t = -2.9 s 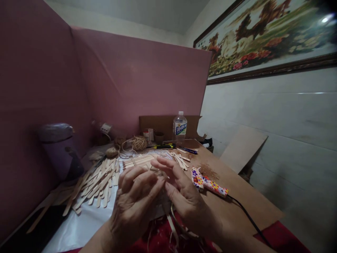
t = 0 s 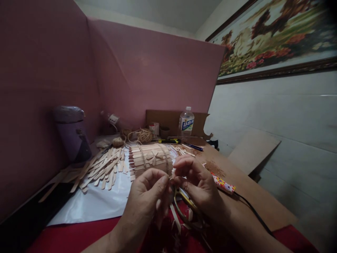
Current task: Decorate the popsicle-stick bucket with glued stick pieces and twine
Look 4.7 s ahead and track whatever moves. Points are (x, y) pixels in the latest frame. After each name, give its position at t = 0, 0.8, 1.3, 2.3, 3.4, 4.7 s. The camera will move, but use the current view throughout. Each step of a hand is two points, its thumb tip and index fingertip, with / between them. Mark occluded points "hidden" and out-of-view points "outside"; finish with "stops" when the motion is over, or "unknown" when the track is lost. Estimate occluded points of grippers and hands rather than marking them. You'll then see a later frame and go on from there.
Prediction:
small cut popsicle-stick piece: (173, 173) (171, 178) (169, 180) (172, 180) (170, 181) (169, 182)
left hand: (170, 175)/(169, 184) (173, 179)/(173, 190) (174, 180)/(171, 183) (175, 181)/(173, 192) (175, 182)/(173, 189) (173, 181)/(168, 179)
right hand: (177, 179)/(177, 171) (175, 175)/(172, 175) (171, 178)/(174, 183) (172, 176)/(175, 182) (170, 180)/(173, 184) (171, 185)/(170, 183)

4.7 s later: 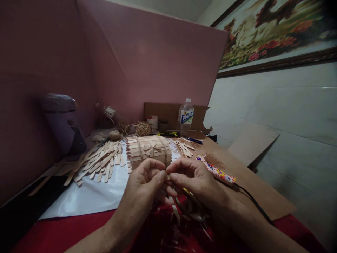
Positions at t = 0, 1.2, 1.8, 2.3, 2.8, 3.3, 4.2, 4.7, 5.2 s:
left hand: (172, 172)/(166, 170) (171, 171)/(170, 179) (172, 173)/(170, 180) (171, 173)/(169, 179) (172, 173)/(170, 179) (169, 168)/(170, 178) (171, 172)/(171, 181) (171, 169)/(168, 177) (168, 167)/(168, 178)
right hand: (169, 176)/(169, 175) (169, 169)/(171, 174) (168, 172)/(171, 177) (169, 174)/(169, 177) (172, 175)/(169, 177) (173, 166)/(169, 171) (169, 171)/(171, 175) (169, 171)/(172, 175) (170, 166)/(171, 174)

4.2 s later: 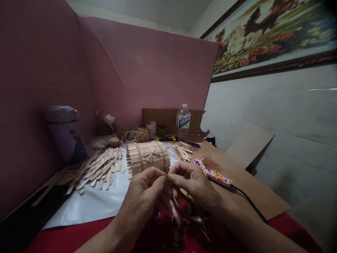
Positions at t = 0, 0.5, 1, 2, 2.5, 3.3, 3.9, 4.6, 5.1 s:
small cut popsicle-stick piece: (167, 176) (167, 175) (166, 174) (139, 148) (156, 164) (157, 164) (157, 163) (162, 167) (160, 169)
left hand: (170, 177)/(170, 186) (170, 173)/(168, 182) (167, 172)/(167, 182) (139, 148)/(139, 152) (156, 163)/(156, 170) (157, 178)/(163, 169) (158, 180)/(164, 169) (158, 174)/(165, 168) (163, 169)/(159, 175)
right hand: (167, 176)/(170, 179) (168, 176)/(171, 179) (169, 171)/(170, 178) (162, 154)/(160, 153) (168, 168)/(163, 164) (160, 172)/(153, 172) (160, 169)/(156, 175) (160, 171)/(162, 178) (163, 169)/(163, 178)

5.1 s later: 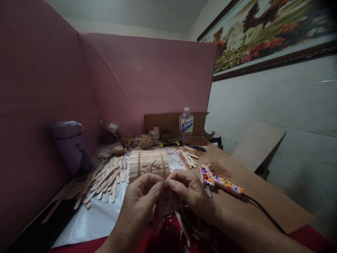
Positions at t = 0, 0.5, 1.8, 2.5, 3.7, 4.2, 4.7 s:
right hand: (168, 182)/(169, 192) (166, 185)/(168, 192) (166, 182)/(169, 188) (169, 178)/(171, 184) (167, 180)/(169, 189) (169, 187)/(165, 187) (166, 182)/(170, 188)

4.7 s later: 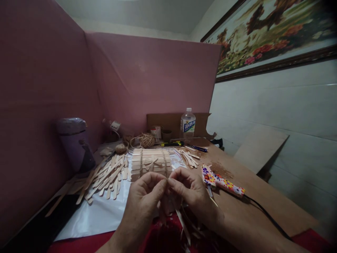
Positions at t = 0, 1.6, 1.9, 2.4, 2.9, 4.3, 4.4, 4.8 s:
floral hot glue gun: (219, 181) (219, 181) (219, 181) (219, 181) (219, 181) (176, 159) (177, 155) (177, 153)
small cut popsicle-stick piece: (168, 179) (171, 173) (167, 176) (166, 181) (152, 168) (148, 163) stops
left hand: (171, 179)/(169, 188) (202, 192)/(205, 193) (164, 181)/(168, 177) (168, 184)/(169, 190) (153, 176)/(153, 180) (145, 168)/(147, 170) (146, 168)/(148, 169) (148, 168)/(150, 170)
right hand: (168, 179)/(171, 186) (174, 173)/(176, 179) (171, 175)/(174, 182) (168, 181)/(170, 188) (199, 159)/(199, 164) (168, 172)/(185, 185) (171, 169)/(190, 183) (171, 167)/(188, 177)

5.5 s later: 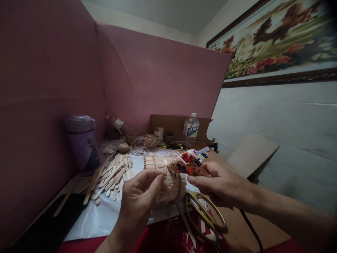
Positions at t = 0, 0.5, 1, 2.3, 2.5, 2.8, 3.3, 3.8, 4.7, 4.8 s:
floral hot glue gun: (190, 162) (192, 161) (192, 163) (196, 164) (196, 164) (199, 160) (221, 150) (220, 185) (229, 190) (229, 190)
left hand: (165, 177)/(166, 177) (166, 177)/(167, 178) (165, 177)/(166, 177) (165, 177)/(166, 177) (165, 178)/(166, 177) (165, 177)/(166, 177) (166, 178)/(166, 176) (166, 179)/(167, 178) (170, 184)/(172, 182) (170, 184)/(173, 183)
right hand: (184, 175)/(203, 185) (187, 175)/(204, 184) (188, 176)/(204, 185) (191, 178)/(209, 190) (189, 179)/(207, 189) (195, 175)/(216, 189) (219, 161)/(228, 174) (222, 182)/(215, 175) (169, 179)/(169, 183) (169, 179)/(170, 183)

